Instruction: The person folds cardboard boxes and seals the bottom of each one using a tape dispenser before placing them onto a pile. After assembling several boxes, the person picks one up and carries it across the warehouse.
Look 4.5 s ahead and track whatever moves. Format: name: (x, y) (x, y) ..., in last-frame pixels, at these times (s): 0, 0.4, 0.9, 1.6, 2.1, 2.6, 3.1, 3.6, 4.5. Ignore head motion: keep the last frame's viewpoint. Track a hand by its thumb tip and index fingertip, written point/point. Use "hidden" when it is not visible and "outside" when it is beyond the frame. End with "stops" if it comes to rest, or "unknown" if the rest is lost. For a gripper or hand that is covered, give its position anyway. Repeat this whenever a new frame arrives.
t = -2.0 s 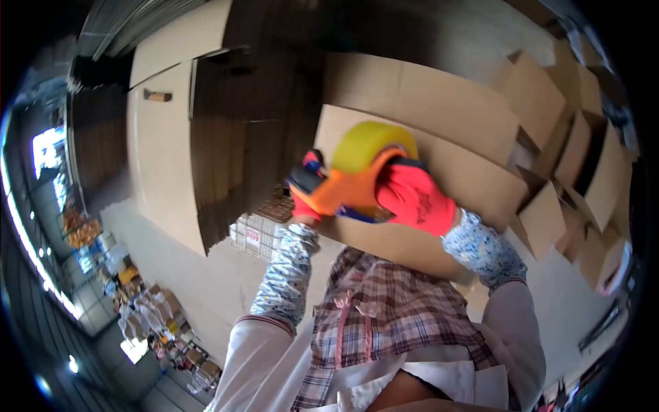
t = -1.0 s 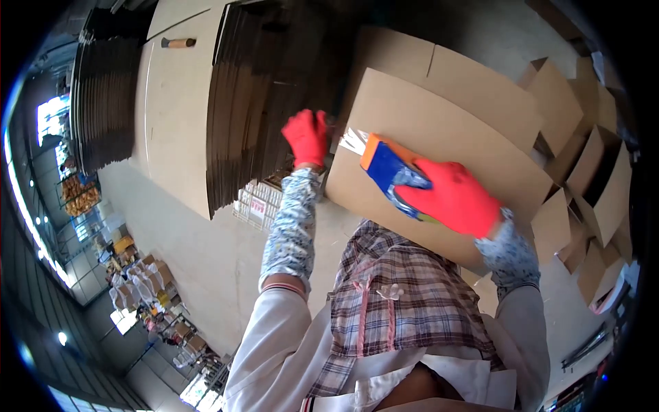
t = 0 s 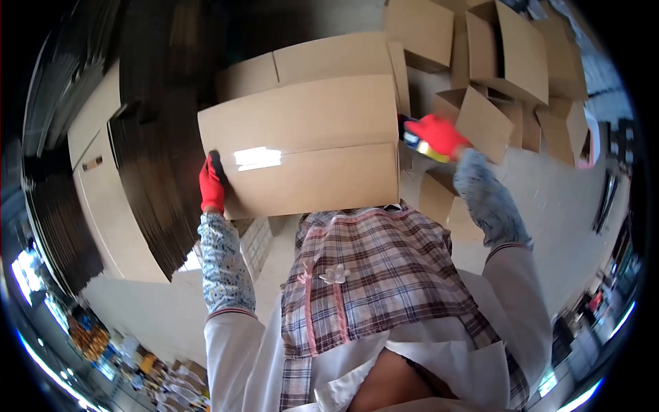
orange and blue tape dispenser with yellow tape roll: (420, 140) (406, 127) (420, 202) (481, 105) (380, 80) (403, 4) outside (285, 141) (319, 78)
brown cardboard box: (301, 147) (307, 147) (500, 99) hidden hidden hidden hidden hidden hidden
brown cardboard box: (309, 60) (309, 60) (309, 60) (285, 130) (285, 112) (279, 130) (325, 139) (312, 145) (297, 142)
left hand: (214, 154)/(217, 150) (218, 163)/(235, 160) (323, 156)/(322, 147) (160, 197)/(151, 188) (139, 135)/(124, 134) (147, 205)/(131, 198) (295, 176)/(292, 154) (221, 212)/(214, 200) (214, 138)/(213, 133)
right hand: (416, 141)/(417, 131) (407, 133)/(409, 126) (425, 190)/(419, 195) (481, 107)/(473, 112) (390, 116)/(394, 80) (409, 58)/(423, 20) (365, 76)/(367, 26) (313, 168)/(312, 146) (325, 129)/(336, 94)

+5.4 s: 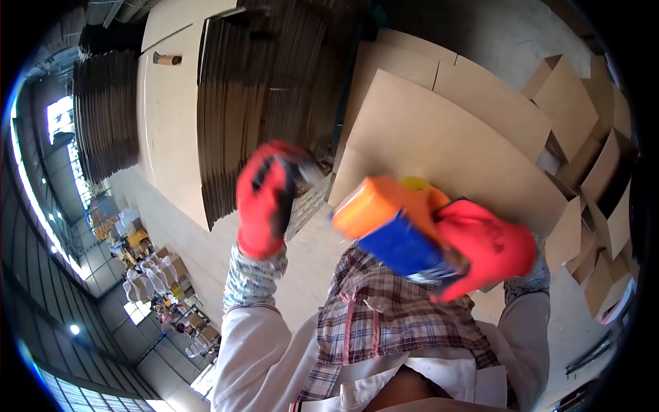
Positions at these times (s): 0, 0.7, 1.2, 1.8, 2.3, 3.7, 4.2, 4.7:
orange and blue tape dispenser with yellow tape roll: (396, 229) (402, 208) (531, 268) (497, 279) (514, 246) (558, 258) (557, 121) (460, 221)
brown cardboard box: (443, 170) (455, 201) (446, 186) (440, 188) (590, 294) hidden hidden hidden
brown cardboard box: (468, 91) (468, 91) (468, 91) (468, 91) (468, 91) (409, 176) (444, 199) (431, 189)
left hand: (281, 166)/(301, 169) (360, 140)/(358, 134) (355, 133)/(351, 121) (372, 152)/(384, 157) (384, 160)/(374, 145) (251, 138)/(232, 110) (377, 191)/(374, 156) (378, 212)/(388, 186)
right hand: (443, 279)/(440, 238) (393, 221)/(405, 201) (536, 269)/(538, 254) (501, 274)/(499, 272) (505, 240)/(506, 246) (525, 281)/(565, 265) (523, 181)/(562, 138) (457, 274)/(477, 254)

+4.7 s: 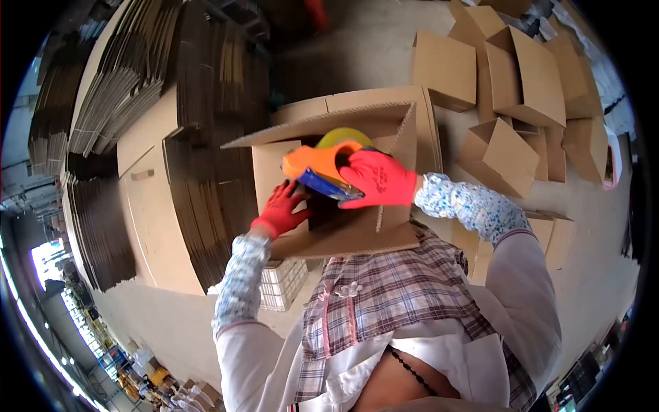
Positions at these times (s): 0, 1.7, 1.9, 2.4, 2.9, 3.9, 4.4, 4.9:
orange and blue tape dispenser with yellow tape roll: (324, 168) (260, 190) (257, 189) (278, 197) (278, 201) (442, 156) (426, 148) (407, 139)
brown cardboard box: (340, 185) (316, 174) (293, 167) (296, 178) (299, 183) (326, 180) (323, 184) (437, 155)
left hand: (305, 214)/(304, 196) (246, 190)/(238, 181) (234, 222)/(232, 196) (225, 210)/(228, 213) (246, 210)/(237, 211) (258, 192)/(265, 197) (252, 195)/(265, 187) (393, 185)/(400, 173)
right hand: (353, 201)/(358, 181) (288, 189)/(268, 186) (291, 187)/(275, 186) (291, 199)/(290, 185) (271, 197)/(279, 189) (428, 143)/(427, 137) (414, 144)/(415, 139) (424, 168)/(419, 152)

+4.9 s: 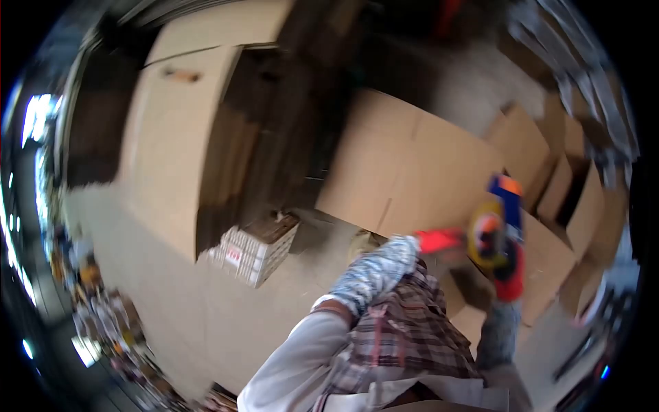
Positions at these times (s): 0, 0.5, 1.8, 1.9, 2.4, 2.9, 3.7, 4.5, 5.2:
orange and blue tape dispenser with yellow tape roll: (497, 221) (479, 244) (533, 242) (565, 209) (519, 117) (430, 183) (504, 189) (430, 201) (430, 204)
brown cardboard box: (412, 170) (414, 175) (439, 250) (463, 248) (461, 228) (450, 218) (452, 206) (453, 184) (434, 189)
left hand: (456, 248)/(463, 238) (326, 192)/(313, 192) (288, 166)/(256, 120) (284, 187)/(241, 136) (412, 222)/(413, 195) (331, 219)/(333, 195) (374, 151)/(368, 143) (405, 242)/(407, 212) (310, 139)/(303, 138)
right hand: (494, 255)/(500, 240) (470, 241)/(474, 247) (508, 267)/(540, 245) (540, 243)/(566, 226) (502, 156)/(521, 137) (428, 220)/(439, 204) (484, 215)/(505, 201) (443, 217)/(434, 208) (452, 219)/(456, 198)

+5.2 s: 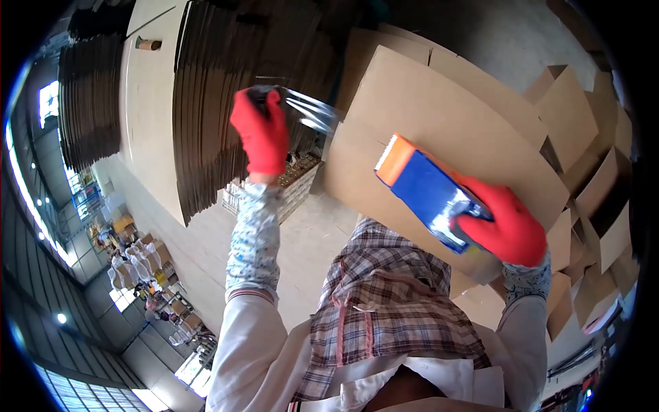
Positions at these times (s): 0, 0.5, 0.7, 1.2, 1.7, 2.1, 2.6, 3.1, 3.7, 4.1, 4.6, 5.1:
orange and blue tape dispenser with yellow tape roll: (427, 194) (402, 192) (435, 213) (522, 248) (474, 292) (496, 243) (530, 258) (543, 268) (587, 258) (599, 150) (510, 225) (611, 151)
brown cardboard box: (443, 165) (456, 181) (451, 181) (443, 166) (487, 196) (585, 301) stops
brown cardboard box: (463, 77) (463, 77) (463, 77) (463, 77) (463, 77) (463, 77) (434, 159) (430, 159) (424, 167) (458, 185) (457, 181) (469, 200)
left hand: (275, 93)/(267, 93) (345, 124)/(345, 113) (350, 117)/(345, 107) (346, 113)/(340, 105) (410, 149)/(417, 155) (377, 136)/(367, 127) (270, 160)/(273, 143) (254, 55)/(205, 43) (251, 115)/(217, 80) (276, 148)/(282, 113) (416, 198)/(408, 161) (419, 130)/(396, 70)
right hand: (455, 224)/(468, 192) (397, 200)/(411, 186) (454, 239)/(457, 209) (523, 235)/(526, 226) (489, 280)/(482, 276) (498, 237)/(497, 241) (531, 261)/(532, 252) (518, 308)/(556, 265) (542, 277)/(584, 262) (559, 175)/(598, 164) (487, 267)/(520, 243) (566, 213)/(591, 188)

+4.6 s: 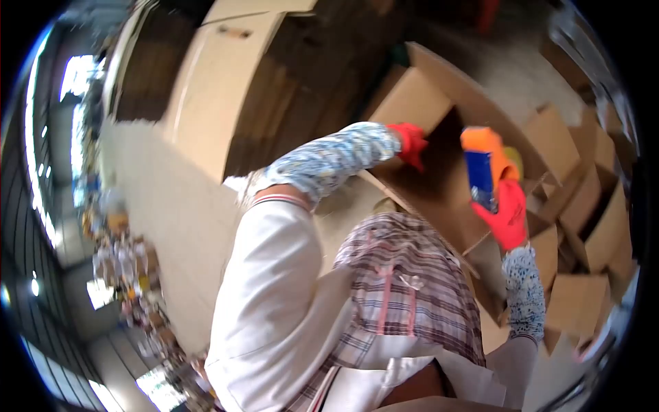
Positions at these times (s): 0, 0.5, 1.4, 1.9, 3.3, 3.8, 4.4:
orange and blue tape dispenser with yellow tape roll: (486, 167) (531, 94) (436, 118) (434, 141) (516, 212) (577, 301) (488, 251)
brown cardboard box: (448, 154) (456, 156) (466, 137) (447, 150) (428, 160) (559, 257) (559, 257)
brown cardboard box: (456, 117) (456, 117) (456, 117) (456, 117) (456, 117) (456, 117) (430, 167)
left hand: (419, 171)/(414, 149) (422, 117)/(410, 82) (402, 107)/(412, 84) (350, 86)/(344, 84) (373, 99)/(384, 109) (516, 249)/(533, 254) (344, 163)/(340, 165)
right hand: (477, 204)/(496, 179) (513, 134)/(529, 123) (446, 145)/(441, 136) (448, 158)/(455, 140) (512, 211)/(520, 213) (569, 318)/(574, 307) (490, 243)/(485, 250)

